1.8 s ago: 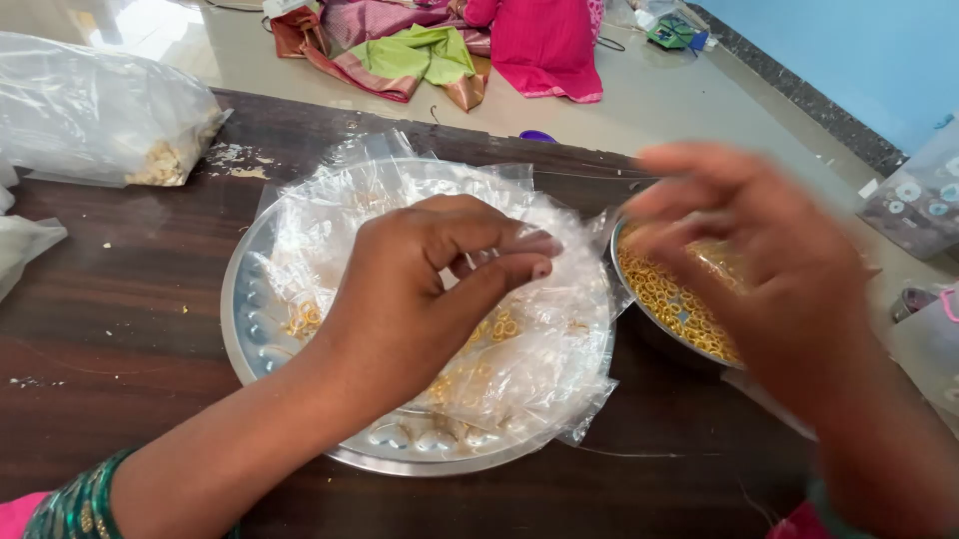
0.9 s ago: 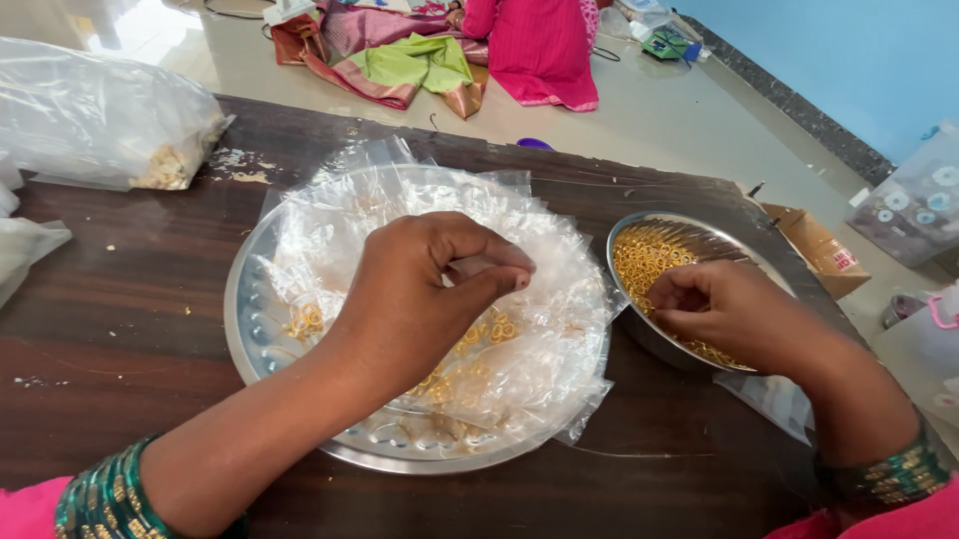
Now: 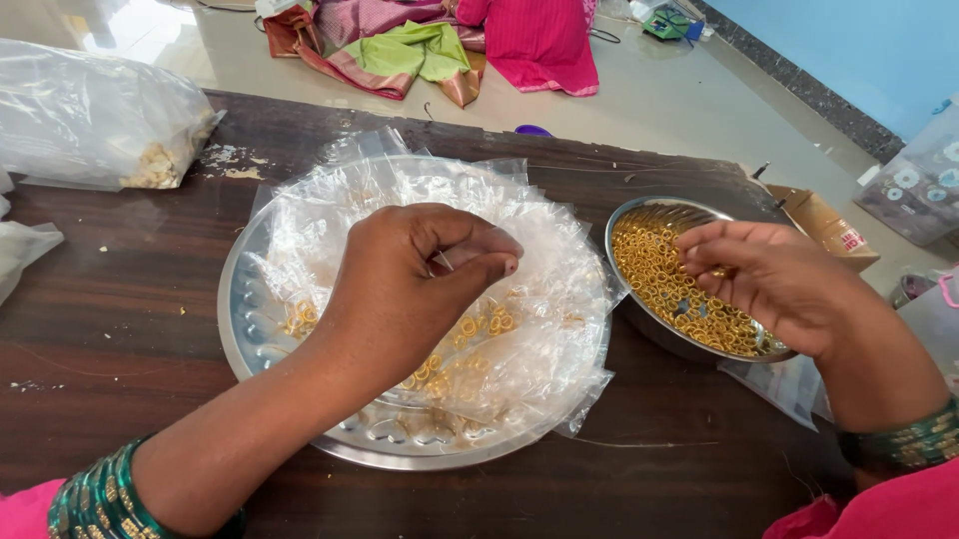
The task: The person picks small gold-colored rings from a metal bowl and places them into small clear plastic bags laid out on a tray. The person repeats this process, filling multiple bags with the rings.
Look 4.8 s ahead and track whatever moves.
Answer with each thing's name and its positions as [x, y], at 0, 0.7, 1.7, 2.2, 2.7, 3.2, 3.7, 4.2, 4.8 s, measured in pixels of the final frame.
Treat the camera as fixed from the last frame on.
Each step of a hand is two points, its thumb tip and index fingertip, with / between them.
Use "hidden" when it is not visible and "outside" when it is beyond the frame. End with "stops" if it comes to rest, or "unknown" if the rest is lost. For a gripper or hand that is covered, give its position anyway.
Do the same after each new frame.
bunch of small gold rings: [716, 271] [687, 296] [696, 275] [682, 280] [673, 274] [664, 269] [705, 260] hidden hidden
right hand: [703, 245]/[686, 246] [679, 259]/[652, 277] [701, 243]/[682, 248] [698, 235]/[670, 249] [657, 281]/[643, 279] [676, 268]/[662, 261] [725, 225]/[699, 235] [653, 296]/[643, 286] [840, 193]/[841, 207]

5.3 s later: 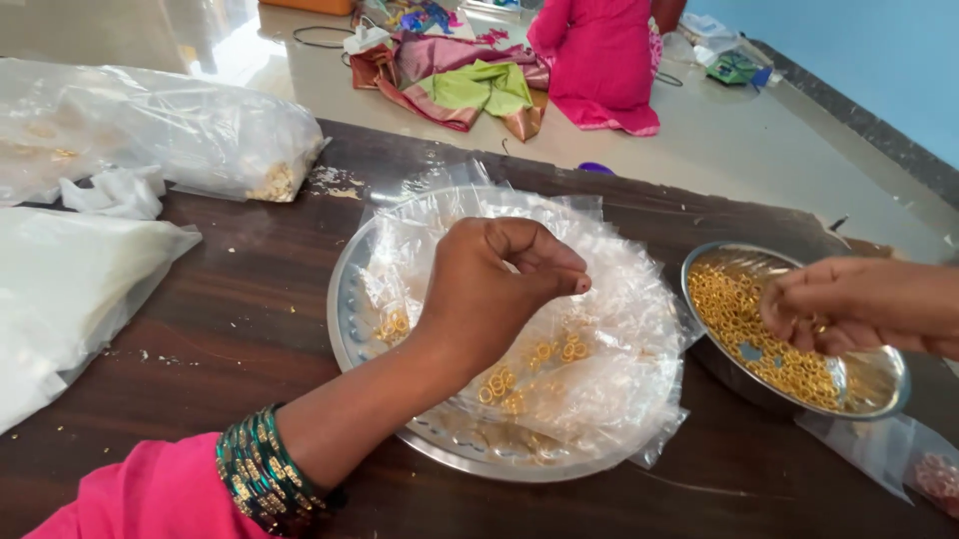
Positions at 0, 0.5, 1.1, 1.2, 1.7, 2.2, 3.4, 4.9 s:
bunch of small gold rings: [820, 325] [667, 193] [651, 185] [657, 186] [644, 190] hidden [611, 196] [583, 266]
left hand: [580, 281]/[577, 277] [575, 273]/[564, 268] [580, 274]/[572, 266] [580, 273]/[571, 265] [584, 271]/[573, 260] [580, 265]/[587, 264] [589, 280]/[574, 278] [599, 288]/[582, 280]
right hand: [769, 307]/[774, 333] [678, 208]/[670, 215] [617, 209]/[600, 205] [619, 206]/[606, 215] [621, 207]/[612, 216] [618, 216]/[604, 224] [589, 225]/[580, 230] [586, 252]/[574, 244]

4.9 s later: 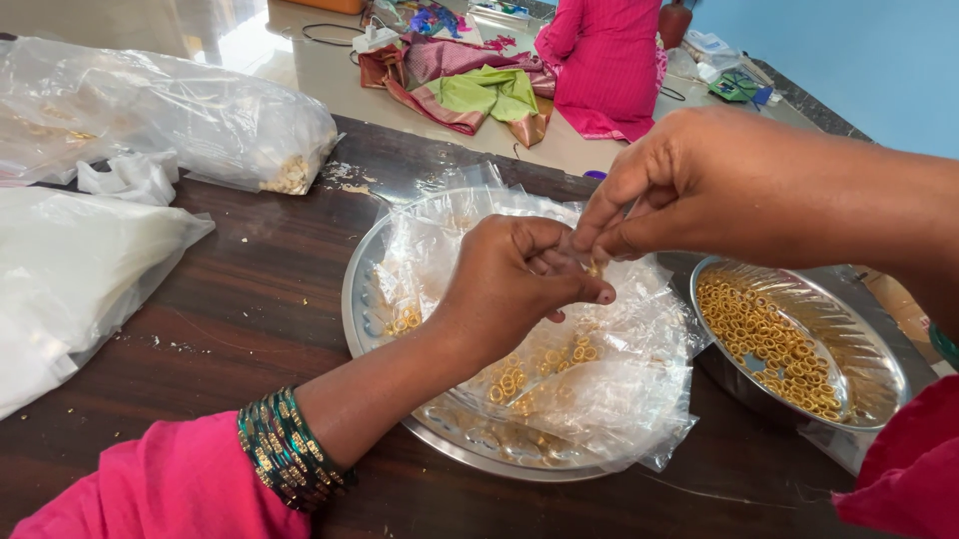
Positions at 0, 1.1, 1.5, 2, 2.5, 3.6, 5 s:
small clear plastic bag: [602, 284] [598, 250] [569, 235] [568, 240] [590, 268] [590, 268] [611, 284]
bunch of small gold rings: [593, 266] [594, 268] [562, 258] [561, 268] [577, 296] [582, 294] hidden
left hand: [607, 289]/[591, 281] [582, 228]/[593, 230] [553, 202]/[560, 213] [562, 209]/[566, 223] [585, 231]/[585, 244] [574, 246]/[583, 252] [587, 282]/[595, 276]
right hand: [598, 253]/[585, 246] [615, 247]/[579, 212] [584, 461]/[565, 368] [578, 366]/[557, 344] [578, 402]/[561, 368] [545, 380]/[553, 364] [661, 261]/[671, 236]

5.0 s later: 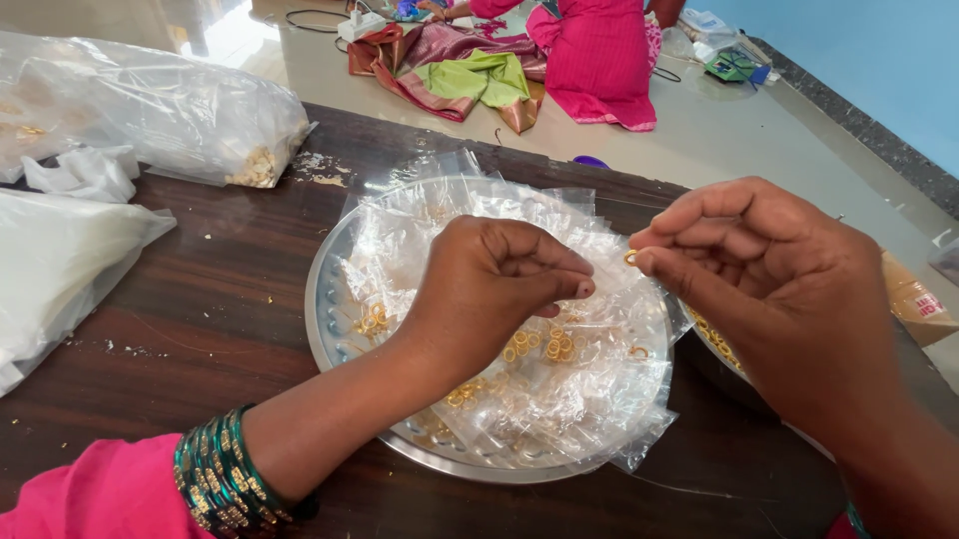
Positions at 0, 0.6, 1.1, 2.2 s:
small clear plastic bag: [602, 284] [610, 274] [616, 259] [576, 317]
bunch of small gold rings: hidden [600, 295] [609, 290] [565, 345]
left hand: [577, 282]/[586, 275] [584, 278]/[591, 264] [569, 283]/[572, 281] [532, 221]/[536, 219]
right hand: [655, 260]/[665, 233] [658, 256]/[652, 220] [688, 244]/[664, 206] unknown

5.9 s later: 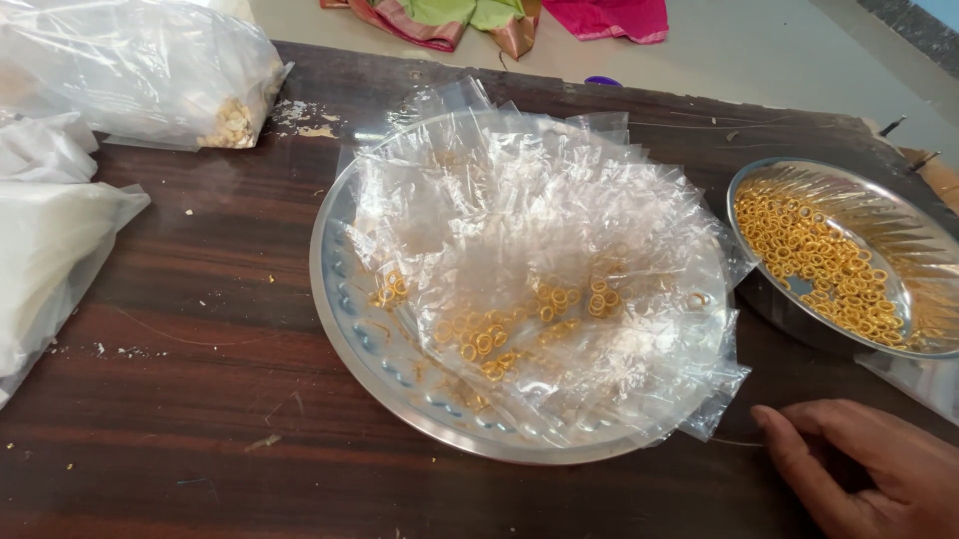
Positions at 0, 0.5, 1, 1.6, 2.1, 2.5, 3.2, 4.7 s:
small clear plastic bag: hidden hidden hidden hidden hidden hidden [689, 157] [696, 216]
right hand: [773, 434]/[774, 423] [766, 432]/[766, 418] [754, 442]/[740, 419] [746, 439]/[745, 426] [745, 451]/[747, 437] [748, 446]/[759, 433] [809, 229]/[816, 132] [741, 258]/[752, 201]

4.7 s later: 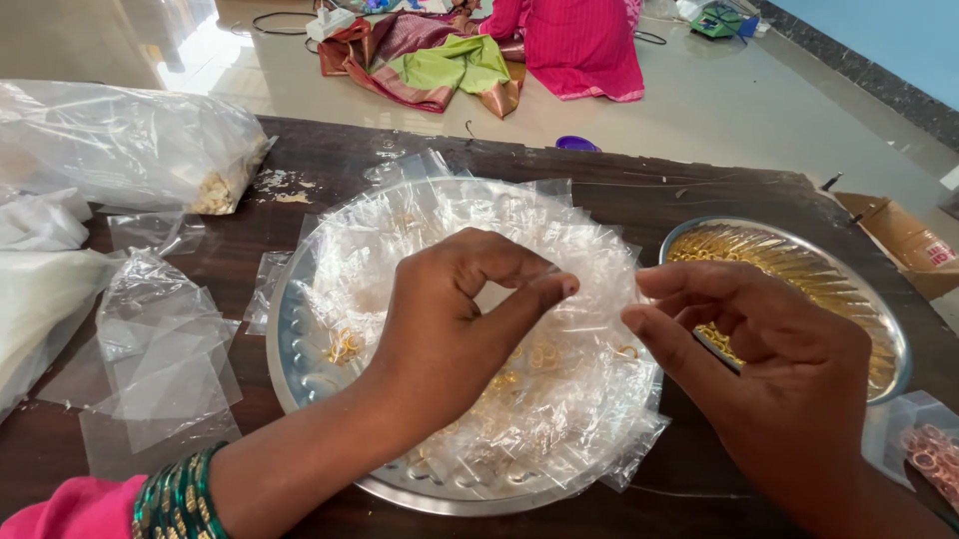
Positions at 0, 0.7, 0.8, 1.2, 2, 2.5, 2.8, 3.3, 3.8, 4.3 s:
small clear plastic bag: [599, 292] [609, 266] [615, 243] [593, 261] [591, 281] [601, 276] [596, 272] [590, 303] [574, 296] [567, 290]
left hand: [560, 288]/[553, 287] [577, 292]/[564, 301] [594, 328]/[573, 318] [573, 323]/[564, 319] [532, 359]/[509, 342] [563, 324]/[571, 219] [555, 338]/[569, 220] [556, 286]/[573, 282] [551, 288]/[553, 292] [547, 283]/[555, 277]
right hand: [643, 329]/[651, 276] [703, 282]/[674, 283] [714, 279]/[687, 275] [688, 292]/[668, 284] [670, 304]/[654, 290] [649, 323]/[639, 309] [654, 317]/[645, 299] [633, 339]/[628, 321] [733, 315]/[758, 285] [697, 312]/[693, 285]

